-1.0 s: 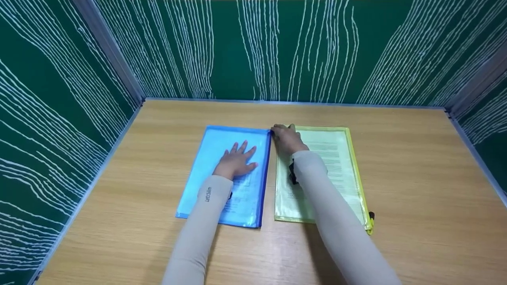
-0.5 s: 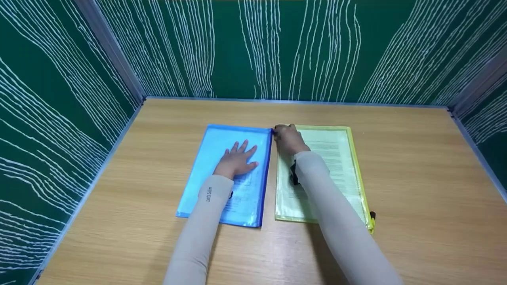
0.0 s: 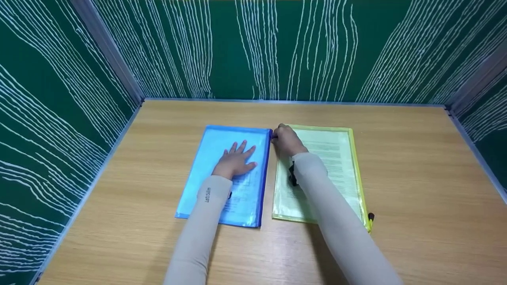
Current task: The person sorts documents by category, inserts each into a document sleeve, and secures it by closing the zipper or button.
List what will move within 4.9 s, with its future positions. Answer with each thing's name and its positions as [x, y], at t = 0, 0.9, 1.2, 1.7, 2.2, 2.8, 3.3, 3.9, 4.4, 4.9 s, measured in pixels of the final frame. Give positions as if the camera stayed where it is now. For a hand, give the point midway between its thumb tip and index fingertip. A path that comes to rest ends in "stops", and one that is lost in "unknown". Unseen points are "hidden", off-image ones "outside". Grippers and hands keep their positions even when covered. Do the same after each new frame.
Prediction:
right hand: [282, 138] [288, 139] [286, 141] [286, 145] [289, 145] [288, 147] [288, 149] [289, 152] [290, 156] [292, 160]

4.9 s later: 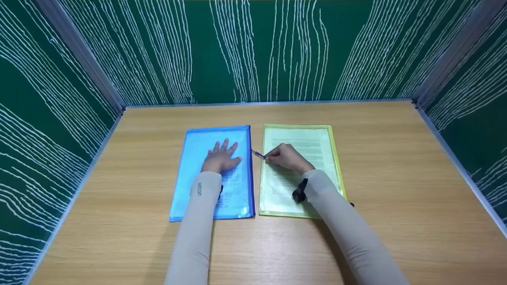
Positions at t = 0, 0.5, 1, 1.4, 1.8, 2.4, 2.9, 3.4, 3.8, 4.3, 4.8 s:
right hand: [275, 158] [276, 162] [278, 168] [278, 171] [279, 177] [280, 183] [282, 187] [284, 194] [286, 200] [288, 208] [290, 212]

